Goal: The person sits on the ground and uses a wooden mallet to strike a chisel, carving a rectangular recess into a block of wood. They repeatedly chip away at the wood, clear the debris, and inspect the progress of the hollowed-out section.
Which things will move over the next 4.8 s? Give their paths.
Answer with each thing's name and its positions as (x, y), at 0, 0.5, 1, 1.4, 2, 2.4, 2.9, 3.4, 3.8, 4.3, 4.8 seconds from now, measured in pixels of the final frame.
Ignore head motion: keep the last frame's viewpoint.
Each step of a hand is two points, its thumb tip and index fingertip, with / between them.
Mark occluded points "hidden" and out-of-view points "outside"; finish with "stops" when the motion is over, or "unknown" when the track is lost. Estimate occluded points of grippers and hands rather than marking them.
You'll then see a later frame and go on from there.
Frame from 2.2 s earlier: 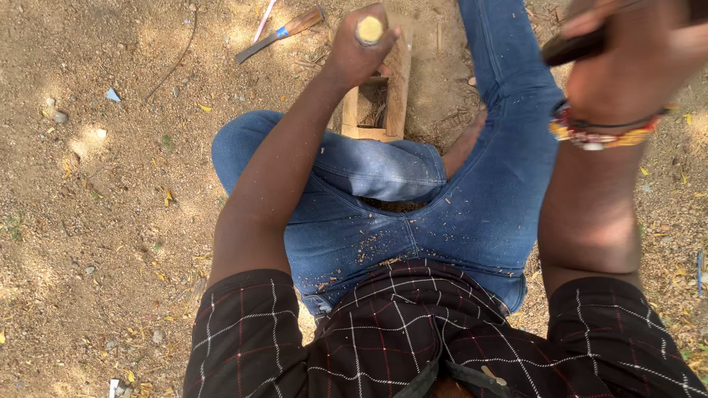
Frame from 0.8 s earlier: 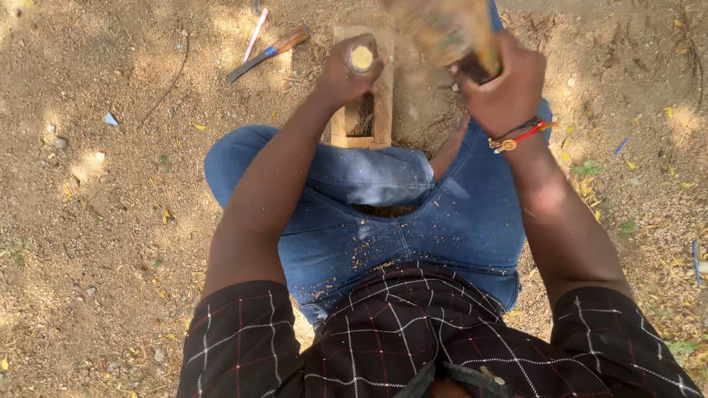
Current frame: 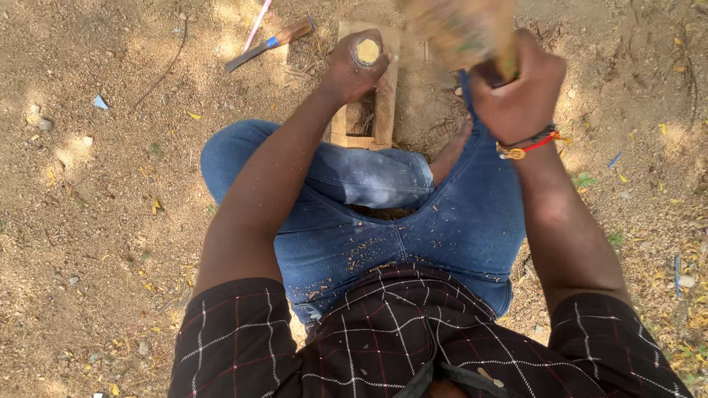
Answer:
wooden mallet: (467, 31) (674, 38) (667, 11) (396, 52) (398, 73) (399, 85) (503, 62) (485, 63) (509, 69) (598, 58) (610, 88)
chisel with yellow metal-ringed handle end: (367, 52) (371, 63) (366, 51) (364, 53) (361, 54) (352, 51) (339, 47) (340, 47) (347, 51) (378, 63) (371, 66)
left hand: (385, 60)/(378, 39) (394, 63)/(383, 64) (392, 53)/(382, 57) (394, 64)/(386, 48) (389, 56)/(377, 51) (388, 77)/(375, 63) (373, 46)/(359, 53) (372, 45)/(364, 48) (374, 52)/(365, 48) (401, 64)/(389, 55) unknown
right hand: (487, 69)/(508, 58) (520, 48)/(538, 36) outside/(658, 2) (481, 75)/(495, 54) (566, 10)/outside (459, 116)/(471, 106) (464, 122)/(472, 132) (454, 122)/(461, 126) (459, 121)/(467, 129) (647, 46)/(655, 41) (608, 91)/(603, 91)

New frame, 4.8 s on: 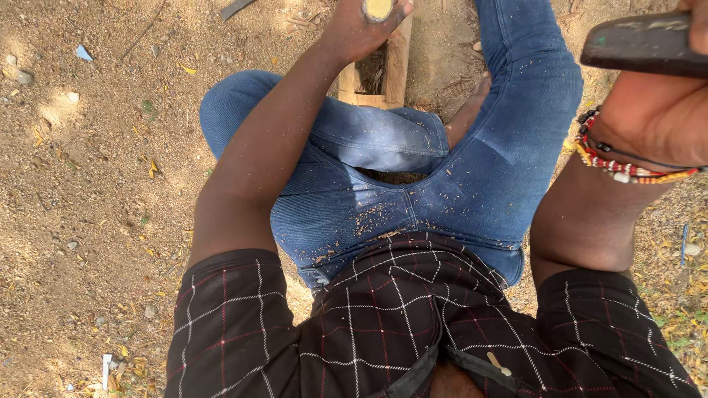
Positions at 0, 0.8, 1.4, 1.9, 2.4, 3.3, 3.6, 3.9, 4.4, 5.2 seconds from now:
wooden mallet: (653, 46) outside outside outside (428, 5) outside outside (641, 36) (545, 2) outside
chisel with yellow metal-ringed handle end: (371, 13) (356, 19) (357, 16) (357, 25) (356, 16) outside (358, 12) (366, 14) (367, 1) (357, 4)
right hand: (651, 50)/(643, 50) outside outside (480, 37)/(497, 17) (494, 19)/(510, 17) (457, 86)/(471, 80) (471, 69)/(485, 71) outside (498, 17)/(538, 10) outside

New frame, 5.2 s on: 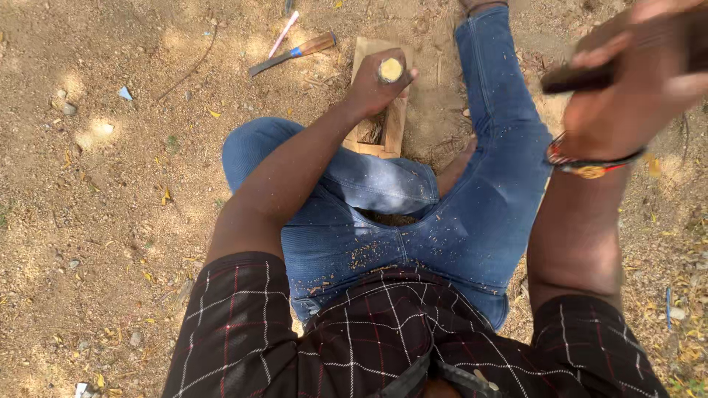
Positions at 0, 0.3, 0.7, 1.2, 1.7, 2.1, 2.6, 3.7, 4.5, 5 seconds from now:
wooden mallet: (603, 75) (429, 76) (635, 84) (477, 46) (457, 44) (537, 75) (505, 96) (475, 104) (508, 109) (529, 109)
chisel with yellow metal-ringed handle end: (389, 71) (394, 69) (398, 68) (406, 67) (401, 68) (394, 72) (403, 66) (400, 63) (407, 65) (406, 71)
left hand: (418, 69)/(401, 78) (419, 81)/(406, 76) (423, 70)/(418, 67) (423, 77)/(411, 73) (423, 76)/(410, 75) (422, 75)/(406, 78) (421, 84)/(407, 57) (428, 72)/(414, 71) (433, 75)/(418, 71) (434, 78)/(413, 80)
right hand: (590, 40)/(612, 49) (486, 101)/(501, 87) (663, 52)/(655, 57) (496, 99)/(512, 91) (520, 90)/(532, 73) (487, 139)/(500, 136) (469, 147)/(469, 151) (455, 148)/(456, 149) (455, 151)/(470, 143) (464, 145)/(481, 134)

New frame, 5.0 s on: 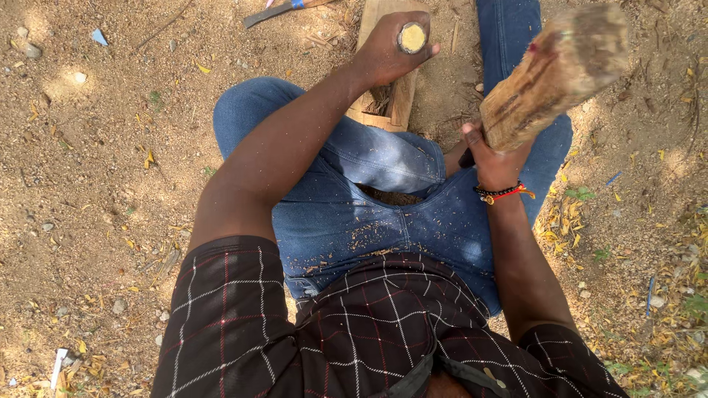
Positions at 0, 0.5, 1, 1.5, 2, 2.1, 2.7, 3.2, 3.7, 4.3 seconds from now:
wooden mallet: (542, 88) (441, 64) (440, 57) (477, 22) (596, 29) (453, 26) (461, 18) outside (454, 20) (467, 10)
chisel with yellow metal-ringed handle end: (412, 39) (406, 43) (401, 47) (397, 50) (398, 46) (397, 47) (391, 49) (398, 42) (392, 45) (397, 37)
left hand: (442, 48)/(419, 49) (438, 67)/(428, 47) (423, 60)/(412, 58) (422, 53)/(409, 50) (424, 49)/(411, 53) (418, 55)/(412, 56) (413, 52)/(406, 48) (418, 53)/(405, 56) (422, 43)/(407, 46) (420, 49)/(416, 44)
right hand: (469, 124)/(488, 114) (488, 88)/(505, 71) (483, 91)/(504, 69) (491, 67)/(531, 46) (481, 64)/(523, 34) (473, 68)/(510, 33) (492, 64)/(524, 36) (503, 54)/(540, 35) (488, 64)/(524, 45) (503, 60)/(535, 37)

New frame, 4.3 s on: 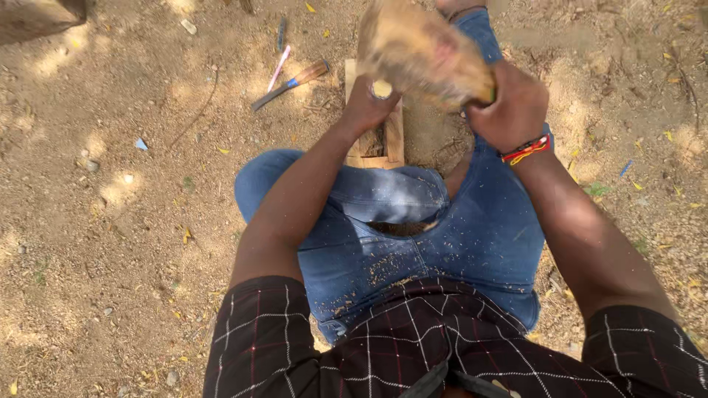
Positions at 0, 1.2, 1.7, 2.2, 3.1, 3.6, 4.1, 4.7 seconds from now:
wooden mallet: (429, 57) (424, 73) (411, 72) (586, 21) (418, 81) (401, 84) (396, 80) (463, 88)
chisel with yellow metal-ringed handle end: (381, 88) (379, 97) (382, 97) (385, 97) hidden hidden hidden (352, 83)
left hand: (402, 94)/(398, 90) (401, 99)/(393, 104) (403, 93)/(394, 94) (404, 98)/(400, 91) (403, 97)/(401, 85) (399, 98)/(393, 86) (401, 106)/(397, 90) (377, 83)/(369, 81)
right hand: (469, 88)/(489, 66) (462, 115)/(479, 94) (471, 83)/(486, 71) (553, 6)/(582, 4) (460, 113)/(473, 97) (453, 92)/(467, 78) (446, 101)/(461, 91) (444, 151)/(458, 146)

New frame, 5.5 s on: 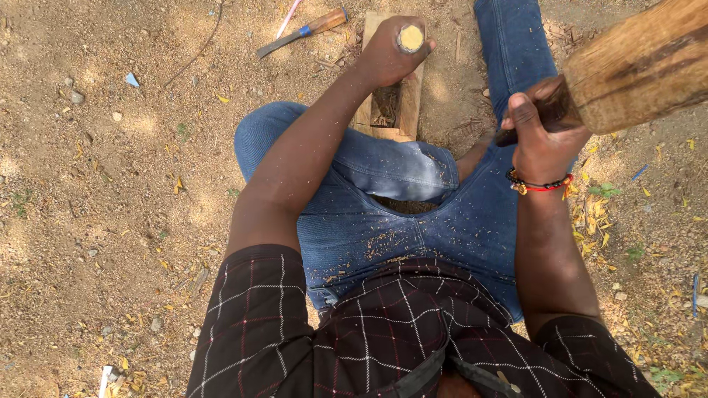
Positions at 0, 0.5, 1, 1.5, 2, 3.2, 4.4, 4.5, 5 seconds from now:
wooden mallet: (631, 75) (431, 63) (457, 47) (482, 55) (446, 50) (464, 81) (465, 122) (463, 118) (459, 115)
chisel with yellow metal-ringed handle end: (410, 40) (408, 52) (406, 63) (404, 67) (401, 74) (403, 41) (407, 43) (415, 48) (416, 67)
left hand: (436, 44)/(421, 38) (431, 59)/(413, 57) (425, 66)/(413, 65) (419, 78)/(408, 76) (417, 83)/(416, 78) (420, 58)/(417, 36) (431, 44)/(410, 46) (436, 49)/(415, 50) (442, 69)/(420, 71)
right hand: (518, 93)/(539, 98) (498, 92)/(512, 84) (500, 77)/(520, 54) (501, 74)/(532, 67) (485, 88)/(504, 79) (434, 130)/(445, 130) (451, 157)/(453, 159) (451, 156)/(451, 157) (454, 146)/(455, 146)

